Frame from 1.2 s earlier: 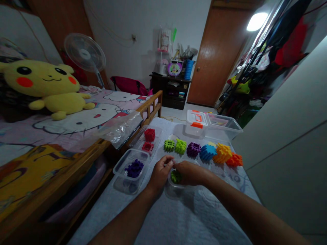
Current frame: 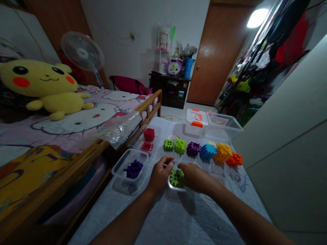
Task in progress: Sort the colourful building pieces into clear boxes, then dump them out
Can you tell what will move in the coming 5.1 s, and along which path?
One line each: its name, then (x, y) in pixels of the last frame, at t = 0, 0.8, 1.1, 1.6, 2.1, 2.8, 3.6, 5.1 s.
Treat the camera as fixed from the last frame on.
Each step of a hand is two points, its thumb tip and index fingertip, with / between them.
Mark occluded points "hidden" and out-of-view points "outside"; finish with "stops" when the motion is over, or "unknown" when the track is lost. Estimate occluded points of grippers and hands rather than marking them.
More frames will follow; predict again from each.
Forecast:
stack of green building pieces: (169, 145) (167, 145) (166, 147) (176, 147) (186, 178) (186, 180) stops
right hand: (182, 178)/(179, 173) (169, 151)/(167, 138) (168, 149)/(165, 141) (181, 155)/(175, 143) (190, 178)/(184, 172) (192, 179)/(186, 174) (190, 173)/(186, 173) (188, 176)/(184, 176)

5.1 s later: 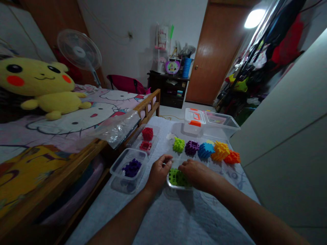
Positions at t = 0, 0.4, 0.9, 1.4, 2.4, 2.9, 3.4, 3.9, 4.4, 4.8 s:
right hand: (187, 174)/(182, 175) (187, 173)/(182, 173) (192, 169)/(184, 170) (182, 172)/(178, 170) (192, 167)/(191, 170) (185, 176)/(184, 175) (186, 173)/(183, 172) (189, 178)/(190, 173) unknown

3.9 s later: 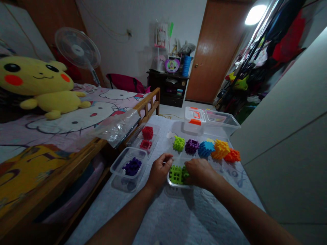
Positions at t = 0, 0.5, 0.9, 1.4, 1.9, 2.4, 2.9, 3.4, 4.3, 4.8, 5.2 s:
small clear lid: (216, 183) (216, 183) (216, 183) (216, 183) (216, 183) (216, 183) (223, 183) (234, 179) (185, 172) (191, 175) (193, 176)
left hand: (173, 160)/(174, 158) (173, 160)/(174, 158) (173, 160)/(174, 158) (173, 160)/(174, 158) (173, 160)/(174, 158) (173, 159)/(174, 158) (172, 158)/(174, 157) (167, 155)/(173, 156) (175, 162)/(175, 155) stops

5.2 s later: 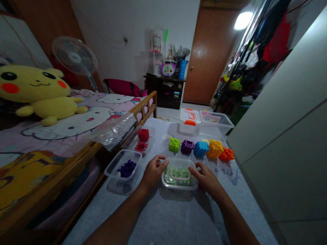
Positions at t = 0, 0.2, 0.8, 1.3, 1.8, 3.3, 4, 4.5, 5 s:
stack of green building pieces: (173, 175) (173, 175) (173, 175) (174, 177) (175, 177) (158, 159) (156, 152) stops
stack of green building pieces: (185, 176) (185, 176) (185, 176) (185, 177) (185, 176) (161, 152) (159, 146) stops
small clear box with pink latches: (179, 178) (179, 178) (179, 178) (180, 179) (182, 179) (159, 159) (157, 151) stops
small clear lid: (179, 173) (179, 173) (179, 173) (180, 174) (182, 174) (160, 155) (158, 147) stops
left hand: (168, 160)/(167, 160) (168, 161)/(166, 159) (169, 165)/(168, 158) (175, 170)/(169, 155) (175, 200)/(180, 160) (156, 173)/(161, 158) (161, 166)/(164, 151) (177, 181)/(185, 175) (175, 179)/(181, 179)
right hand: (190, 167)/(192, 169) (189, 167)/(192, 166) (190, 168)/(193, 159) (197, 163)/(193, 159) (199, 162)/(191, 163) (166, 168)/(169, 157) (164, 156)/(167, 149) (191, 130)/(192, 127) (194, 121)/(192, 123)

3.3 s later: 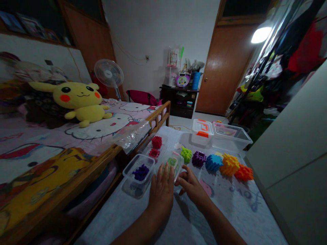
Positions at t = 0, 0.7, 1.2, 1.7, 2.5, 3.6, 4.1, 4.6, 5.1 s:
stack of green building pieces: (169, 168) (168, 161) stops
stack of green building pieces: (173, 161) (171, 155) stops
small clear box with pink latches: (170, 168) (169, 159) stops
small clear lid: (171, 164) (170, 156) stops
large clear box with orange latches: (202, 134) (202, 134) (202, 134) (202, 134) (203, 131) (205, 132) (220, 212) (210, 208) (209, 208)
clear lid with orange handle: (203, 127) (203, 127) (203, 127) (203, 127) (204, 125) (206, 123) (220, 200) (210, 197) (209, 197)
left hand: (166, 182)/(172, 168) (171, 175)/(175, 160) (187, 194)/(196, 189) (185, 191)/(191, 192) (201, 136)/(201, 134) (196, 128)/(189, 125) (192, 185)/(186, 176) unknown
right hand: (176, 178)/(179, 167) (176, 166)/(178, 159) (204, 143)/(204, 139) (207, 132)/(205, 135) (208, 131)/(206, 134) (217, 138)/(216, 134) (246, 189)/(237, 181) (237, 191)/(229, 183) (234, 195)/(229, 187)

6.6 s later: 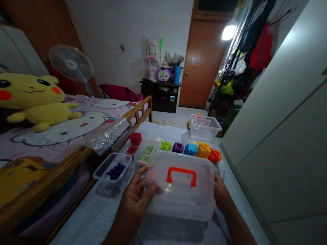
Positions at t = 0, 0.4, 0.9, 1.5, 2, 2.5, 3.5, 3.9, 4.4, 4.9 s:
large clear box with orange latches: (184, 191) (191, 186) (197, 184) (197, 179) (193, 179) (192, 180) (187, 183) (184, 180) stops
clear lid with orange handle: (180, 183) (152, 202) (143, 214) (153, 209) stops
left hand: (157, 183)/(149, 167) (125, 188)/(124, 174) (122, 192)/(124, 182) (138, 189)/(138, 182) (143, 190)/(148, 180) (159, 173)/(165, 167) (162, 179)/(161, 180) stops
right hand: (206, 174)/(201, 165) (208, 173)/(206, 165) (215, 171)/(214, 164) (216, 169)/(215, 164) (214, 169)/(213, 164) (213, 171)/(212, 165) (184, 144)/(183, 137) (164, 155)/(164, 137) (164, 156)/(161, 142) (164, 154)/(162, 143)

